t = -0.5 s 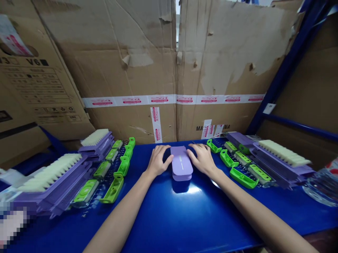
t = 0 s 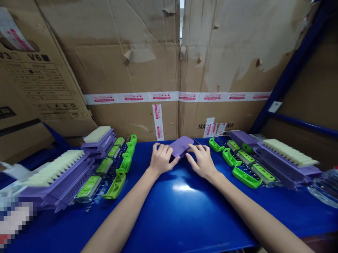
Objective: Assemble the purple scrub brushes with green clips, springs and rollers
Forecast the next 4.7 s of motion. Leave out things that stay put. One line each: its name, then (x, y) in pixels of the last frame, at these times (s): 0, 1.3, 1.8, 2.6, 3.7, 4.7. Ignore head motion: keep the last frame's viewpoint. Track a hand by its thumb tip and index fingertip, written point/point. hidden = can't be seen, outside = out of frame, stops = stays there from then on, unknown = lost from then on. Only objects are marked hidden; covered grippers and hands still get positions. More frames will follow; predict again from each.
purple scrub brush: (180, 146) (172, 143) stops
green U-shaped clip: (246, 179) (246, 179) (246, 179) (246, 179) (207, 166) (191, 146)
left hand: (180, 157)/(174, 152) (174, 152)/(171, 142) (171, 151)/(169, 142) stops
right hand: (188, 154)/(185, 145) (199, 147)/(196, 144) (196, 151)/(195, 155) (212, 162)/(208, 159) (210, 171)/(204, 154) (192, 139)/(196, 136)

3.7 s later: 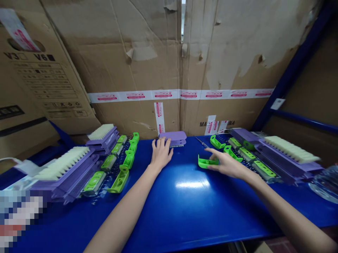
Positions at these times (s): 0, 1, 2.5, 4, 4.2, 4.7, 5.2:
purple scrub brush: (173, 138) (173, 138) (174, 142) (176, 144) (174, 146) (171, 147) (171, 148)
green U-shaped clip: (208, 163) (193, 144) (189, 147) (189, 151) (188, 153) (188, 149) (187, 149)
left hand: (172, 148)/(170, 139) (172, 148)/(170, 140) (178, 152)/(178, 141) (183, 156)/(183, 147) (185, 158)/(182, 150) (182, 155)/(179, 139) (179, 155)/(179, 139)
right hand: (210, 167)/(205, 152) (193, 136)/(197, 134) (190, 137)/(193, 137) (192, 139)/(192, 138) (190, 139)/(191, 136) (189, 141)/(190, 137) (187, 143)/(189, 137)

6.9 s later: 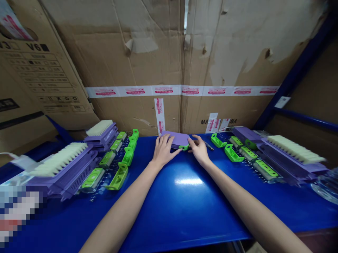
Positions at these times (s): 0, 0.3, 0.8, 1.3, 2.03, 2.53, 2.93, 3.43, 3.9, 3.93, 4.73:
green U-shaped clip: (184, 148) (183, 146) (181, 144) (182, 140) stops
metal coil spring: (259, 176) (259, 176) (259, 176) (259, 176) (259, 176) (259, 176) (259, 176) (259, 176) (259, 176) (259, 176) (262, 147)
left hand: (180, 149)/(174, 137) (179, 147)/(173, 137) (177, 146)/(172, 136) (173, 144)/(171, 134) stops
right hand: (188, 138)/(191, 135) (188, 140)/(190, 132) (188, 140)/(188, 134) (205, 155)/(202, 148) (253, 172)/(253, 172) (257, 166)/(258, 165) (266, 158)/(267, 155) (258, 160)/(258, 152) (260, 175)/(256, 165) (260, 175)/(256, 166) (270, 159)/(272, 152)

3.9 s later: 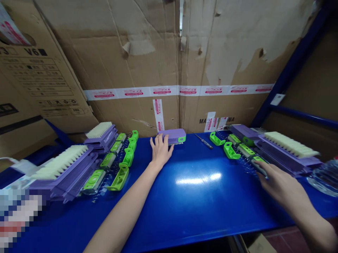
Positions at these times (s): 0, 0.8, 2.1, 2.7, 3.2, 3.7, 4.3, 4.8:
purple scrub brush: (172, 136) (171, 136) (173, 136) (170, 138) (167, 133) (164, 131) stops
green U-shaped clip: (181, 140) (182, 140) hidden hidden (158, 140) (155, 135) stops
metal coil spring: (255, 174) (257, 142) (198, 142) (206, 148) (204, 139) (262, 143) hidden hidden
left hand: (172, 144)/(168, 135) (172, 144)/(167, 135) (180, 149)/(175, 139) (181, 150)/(176, 140) (178, 148)/(176, 138) (175, 147)/(171, 136) (175, 148)/(171, 136) unknown
right hand: (258, 171)/(254, 162) (267, 154)/(269, 148) (205, 131)/(206, 135) (202, 133)/(205, 139) (199, 141)/(200, 146) (261, 151)/(258, 149) (265, 164)/(260, 159) (273, 168)/(258, 156)

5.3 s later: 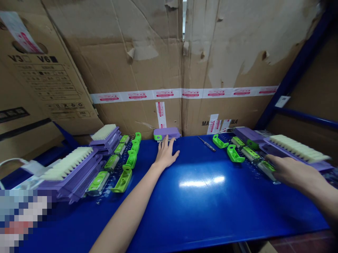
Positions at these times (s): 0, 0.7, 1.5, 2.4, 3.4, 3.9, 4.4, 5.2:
metal coil spring: hidden hidden (189, 138) (193, 148) (190, 147) (194, 148) (196, 148) (190, 152)
small green roller plate: (268, 166) (222, 156) (180, 146) (176, 144) (177, 143) (179, 144) (182, 145) (181, 148)
left hand: (178, 150)/(174, 138) (170, 146)/(163, 135) (181, 149)/(180, 153) (177, 148)/(174, 148) (179, 148)/(181, 149) (180, 148)/(179, 139) (183, 149)/(181, 139) (182, 150)/(181, 143)

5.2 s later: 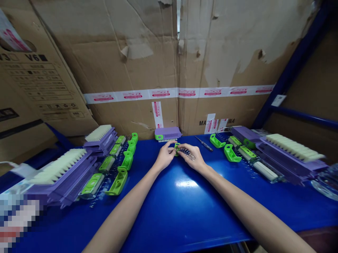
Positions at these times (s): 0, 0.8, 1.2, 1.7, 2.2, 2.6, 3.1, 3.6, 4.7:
metal coil spring: (186, 153) (187, 152) (187, 151) (182, 155) (184, 149) (188, 151) (187, 151) (192, 147) (188, 143)
small green roller plate: (177, 148) (177, 152) (178, 151) (179, 152) (178, 152) (178, 151) (178, 149) (178, 150) (184, 151)
left hand: (179, 150)/(178, 143) (179, 148)/(178, 143) (179, 152)/(178, 143) (180, 152)/(181, 144) (183, 159)/(180, 142) (182, 158)/(179, 145) (180, 157)/(179, 144) (180, 157)/(178, 145) (180, 155)/(178, 154)
right hand: (178, 151)/(177, 149) (179, 152)/(176, 148) (179, 150)/(177, 148) (178, 152)/(176, 148) (180, 152)/(177, 148) (179, 152)/(177, 149) (180, 151)/(179, 148) (178, 149)/(182, 147) (184, 154)/(183, 144)

